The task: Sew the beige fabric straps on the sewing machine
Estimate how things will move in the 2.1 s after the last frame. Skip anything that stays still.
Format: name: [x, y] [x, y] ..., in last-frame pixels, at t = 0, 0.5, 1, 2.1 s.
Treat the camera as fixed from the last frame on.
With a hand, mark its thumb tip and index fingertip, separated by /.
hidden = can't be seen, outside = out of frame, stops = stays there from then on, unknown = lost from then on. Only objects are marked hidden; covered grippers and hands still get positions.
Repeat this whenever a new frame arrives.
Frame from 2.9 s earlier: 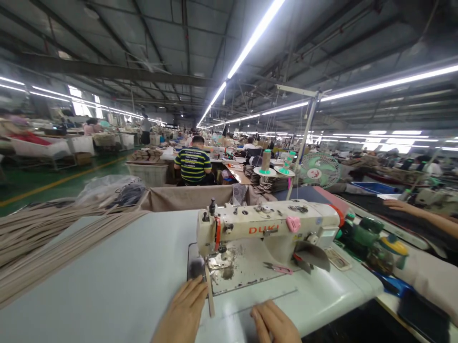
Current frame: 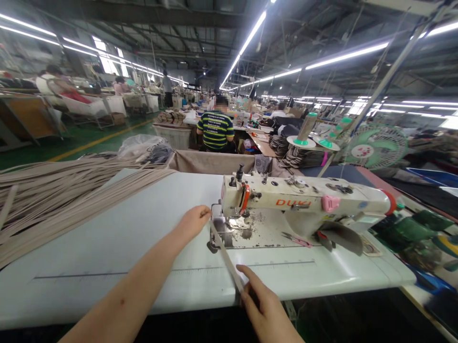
right hand: [244, 290]/[237, 267] [239, 294]/[234, 268] [238, 289]/[235, 267] [289, 246]/[289, 233]

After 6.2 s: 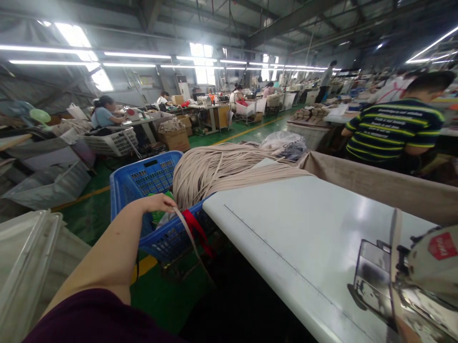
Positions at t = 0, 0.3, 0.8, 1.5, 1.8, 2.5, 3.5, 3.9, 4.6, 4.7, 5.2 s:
beige fabric strap: hidden hidden hidden [401, 291] [404, 294] [402, 295] [403, 255] [403, 243] [396, 235] [400, 237] [407, 243]
beige fabric strap: [189, 233] [199, 195] [225, 196] [263, 221] [264, 220] [265, 223] [275, 207] [268, 182] [286, 189] [290, 196] [290, 196]
pink-handled thread snips: hidden hidden hidden hidden hidden outside [381, 330] [383, 330] outside outside [382, 340]
left hand: [174, 212]/[177, 210] [183, 186]/[183, 186] [216, 187]/[215, 185] [270, 240]/[275, 212] [273, 239]/[275, 211] [270, 240]/[275, 213] [274, 222]/[278, 211] [274, 189]/[271, 185] [289, 205]/[294, 200] [302, 214]/[309, 212] [387, 283]/[409, 290]

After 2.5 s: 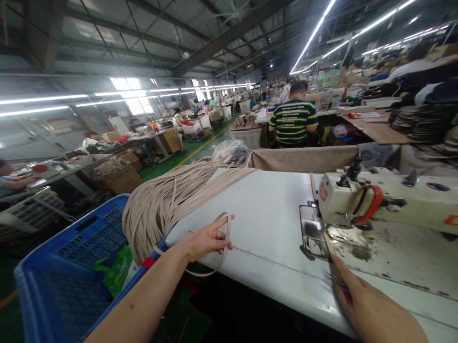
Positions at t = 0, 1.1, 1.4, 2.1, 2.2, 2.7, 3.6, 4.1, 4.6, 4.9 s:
beige fabric strap: [324, 233] [316, 206] [313, 197] [309, 193] [311, 194] [316, 196] [317, 225] [312, 205] [308, 191] [302, 194]
beige fabric strap: [228, 229] [235, 209] [223, 189] [240, 189] [246, 193] stops
pink-handled thread snips: [335, 280] [324, 267] [326, 266] [333, 271] [334, 273] [326, 275] [328, 271] stops
left hand: [230, 244]/[232, 216] [233, 224]/[236, 212] [226, 195]/[225, 192] [244, 202]/[247, 197] [255, 206]/[259, 201] [319, 229]/[329, 227] [323, 224]/[329, 219] [321, 225]/[326, 220] [322, 229]/[326, 224] [314, 230]/[318, 232]

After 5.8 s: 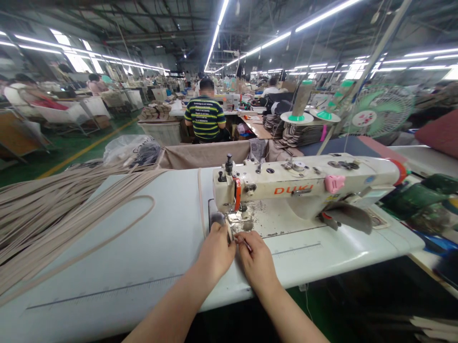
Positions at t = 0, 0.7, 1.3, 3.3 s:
beige fabric strap: [201, 202] [170, 249] [159, 281] [231, 252]
pink-handled thread snips: [243, 243] [250, 256] [239, 277] [237, 287]
left hand: [231, 239]/[231, 232] [241, 283]/[237, 288] outside [226, 299]/[229, 301]
right hand: [241, 240]/[234, 239] [245, 246]/[234, 236] [231, 264]/[221, 248] [234, 262]/[227, 250]

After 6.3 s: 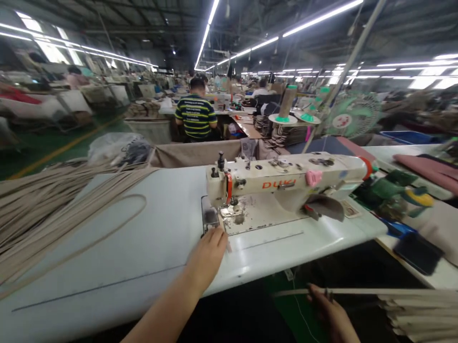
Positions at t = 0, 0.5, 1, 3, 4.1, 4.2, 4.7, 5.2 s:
beige fabric strap: [221, 225] [220, 219] [215, 208] [208, 196] [160, 201] [156, 202] [149, 212] [152, 221]
beige fabric strap: [343, 292] [343, 285] [327, 274] [227, 233] [216, 224] stops
pink-handled thread snips: [328, 295] [332, 287] [349, 280] [229, 236] [199, 238] [196, 238] [184, 242] [215, 249]
left hand: [219, 241]/[227, 234] [215, 239]/[225, 230] [215, 231]/[223, 222] [215, 195]/[217, 189] [173, 227]/[172, 227] [169, 234]/[168, 233] [160, 254]/[160, 251] [159, 264]/[159, 266]
right hand: [313, 286]/[311, 286] [315, 282]/[314, 278] [330, 264]/[326, 266] [227, 235]/[223, 224] [199, 232]/[194, 245] [195, 230]/[191, 243] [183, 236]/[183, 250] [211, 244]/[212, 242]

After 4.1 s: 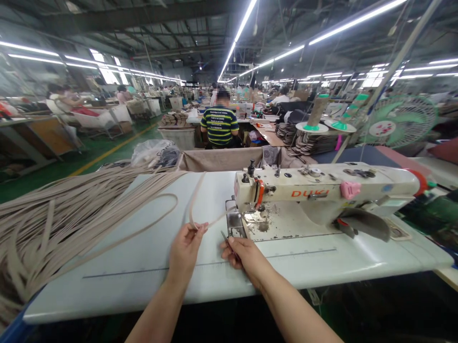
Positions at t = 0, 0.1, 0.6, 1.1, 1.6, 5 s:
beige fabric strap: [193, 202] [190, 203] [184, 211] [186, 219] [195, 228] [185, 223]
beige fabric strap: [245, 231] [245, 231] [245, 231] [242, 227] [242, 222] [236, 224]
pink-handled thread snips: [227, 241] [224, 240] [214, 243] [241, 254] [250, 255] hidden
left hand: [204, 227]/[202, 227] [201, 233]/[198, 232] [193, 251]/[192, 248] [192, 260]/[190, 262] [194, 268]/[197, 281] [190, 245]/[189, 246]
right hand: [228, 234]/[221, 247] [224, 233]/[219, 245] [214, 237]/[211, 250] [237, 248]/[237, 246] [253, 251]/[247, 234] unknown

